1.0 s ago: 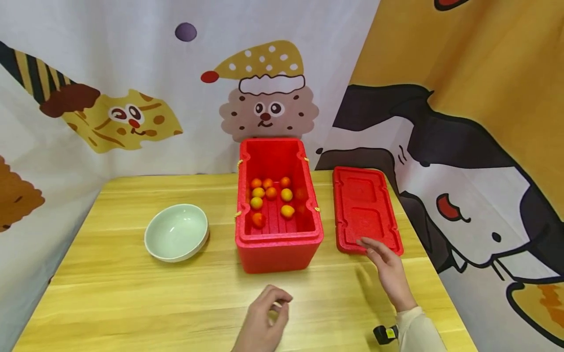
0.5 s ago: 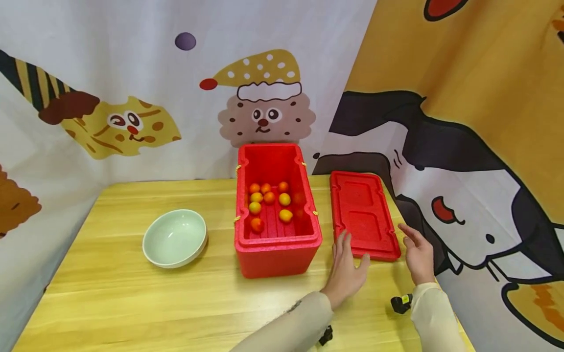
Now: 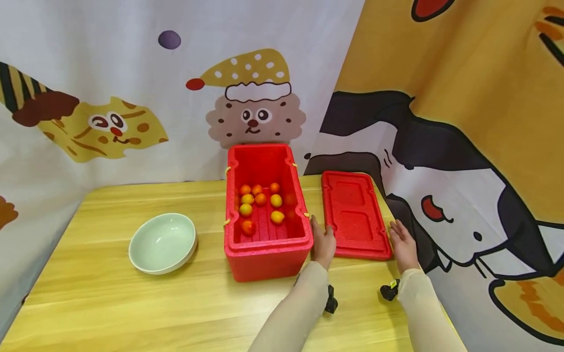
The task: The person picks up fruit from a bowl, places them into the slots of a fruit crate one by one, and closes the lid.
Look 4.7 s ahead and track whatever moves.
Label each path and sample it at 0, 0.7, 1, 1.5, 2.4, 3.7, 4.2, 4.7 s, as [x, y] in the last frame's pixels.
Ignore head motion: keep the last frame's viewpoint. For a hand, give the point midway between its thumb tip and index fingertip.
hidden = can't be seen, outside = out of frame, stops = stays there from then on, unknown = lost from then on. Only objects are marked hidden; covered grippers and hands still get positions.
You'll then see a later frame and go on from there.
red foam crate lid: [354, 213] [359, 220] [375, 213] [391, 196] [296, 175] [277, 106] [291, 158] [273, 169]
left hand: [323, 222] [330, 228] [345, 224] [356, 207] [249, 186] [216, 137] [213, 152] [206, 158]
right hand: [397, 224] [393, 231] [412, 227] [437, 209] [339, 174] [331, 140] [344, 148] [328, 156]

